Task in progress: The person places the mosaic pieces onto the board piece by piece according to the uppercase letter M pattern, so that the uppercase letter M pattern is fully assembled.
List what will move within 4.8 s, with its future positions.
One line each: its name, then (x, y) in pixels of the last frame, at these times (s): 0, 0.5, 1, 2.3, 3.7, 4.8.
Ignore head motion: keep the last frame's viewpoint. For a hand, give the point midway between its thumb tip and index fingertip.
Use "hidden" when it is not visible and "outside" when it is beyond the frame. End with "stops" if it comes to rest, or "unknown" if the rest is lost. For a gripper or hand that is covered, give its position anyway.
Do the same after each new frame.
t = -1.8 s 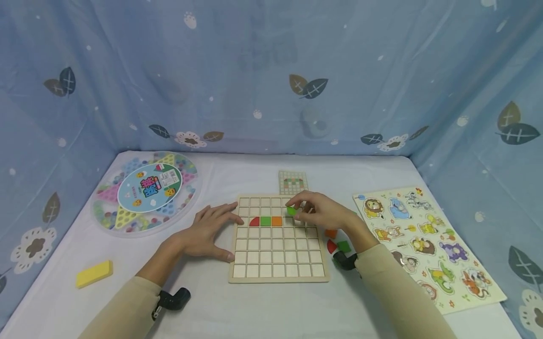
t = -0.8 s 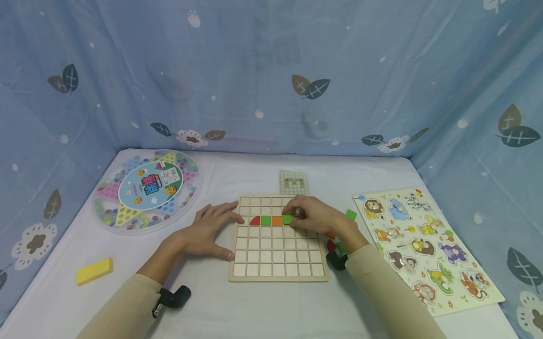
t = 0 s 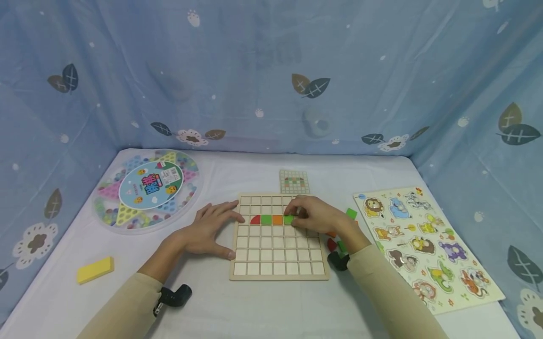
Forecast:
red quarter-circle tile: (332, 244) (332, 244) (332, 244) (331, 244) (327, 222) (305, 208)
right hand: (290, 220) (297, 222) (310, 227) (328, 247) (330, 225) (305, 213)

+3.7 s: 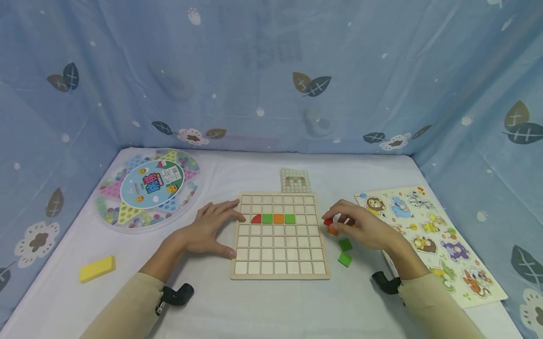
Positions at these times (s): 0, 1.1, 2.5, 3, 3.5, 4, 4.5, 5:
red quarter-circle tile: (328, 221) (306, 207) (299, 216) (299, 217) stops
right hand: (331, 225) (306, 213) (299, 219) (301, 219) (301, 220) (302, 220) (307, 216) (321, 217)

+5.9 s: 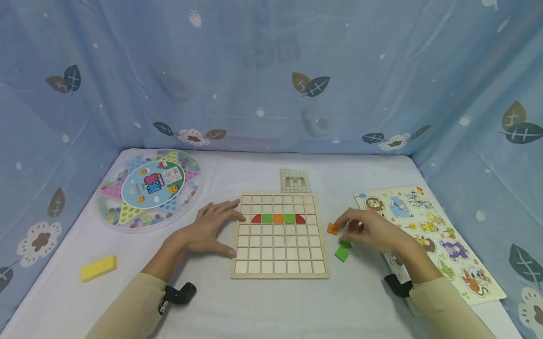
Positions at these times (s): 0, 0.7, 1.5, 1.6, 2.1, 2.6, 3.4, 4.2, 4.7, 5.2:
green square tile: (345, 243) (345, 241) (343, 236) (343, 235) (333, 223) (322, 217) (297, 214) (271, 217) (263, 220) (259, 223)
right hand: (342, 234) (345, 243) (343, 240) (343, 238) (336, 226) (325, 219) (297, 216) (272, 218) (260, 223) (255, 226)

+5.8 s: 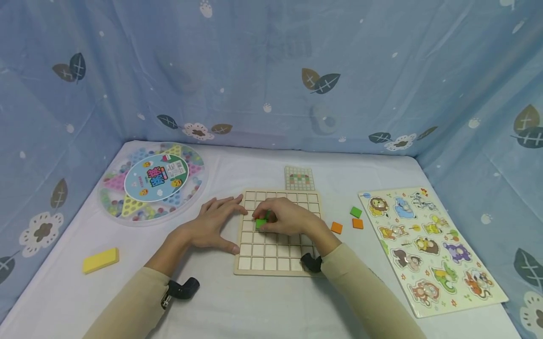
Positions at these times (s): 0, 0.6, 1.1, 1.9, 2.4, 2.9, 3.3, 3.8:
right hand: (257, 226) (258, 226) (259, 226) (277, 223) (301, 226) (321, 228) (333, 225) (340, 227)

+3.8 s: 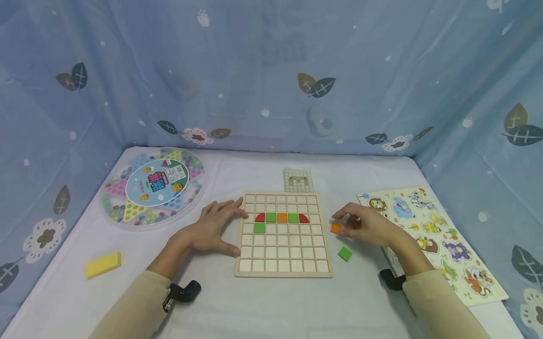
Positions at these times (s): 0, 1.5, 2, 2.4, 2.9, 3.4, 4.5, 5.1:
orange square tile: (336, 229) (334, 222) (329, 219) (321, 214) (306, 215) (289, 215) (264, 221) (259, 233)
right hand: (338, 228) (336, 223) (331, 221) (323, 217) (308, 217) (292, 217) (264, 224) (258, 236)

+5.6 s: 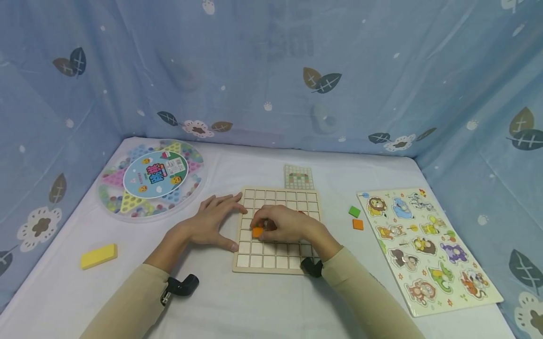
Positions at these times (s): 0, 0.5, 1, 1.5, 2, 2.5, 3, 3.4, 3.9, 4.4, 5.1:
green square tile: (343, 253) (343, 253) (343, 253) (343, 253) (343, 253) (343, 253) (343, 253) (343, 253) (344, 255) (345, 253) (339, 235)
right hand: (256, 235) (256, 236) (262, 233) (281, 231) (299, 232) (317, 233) (332, 237) (338, 244) (344, 254) (343, 255) (340, 238)

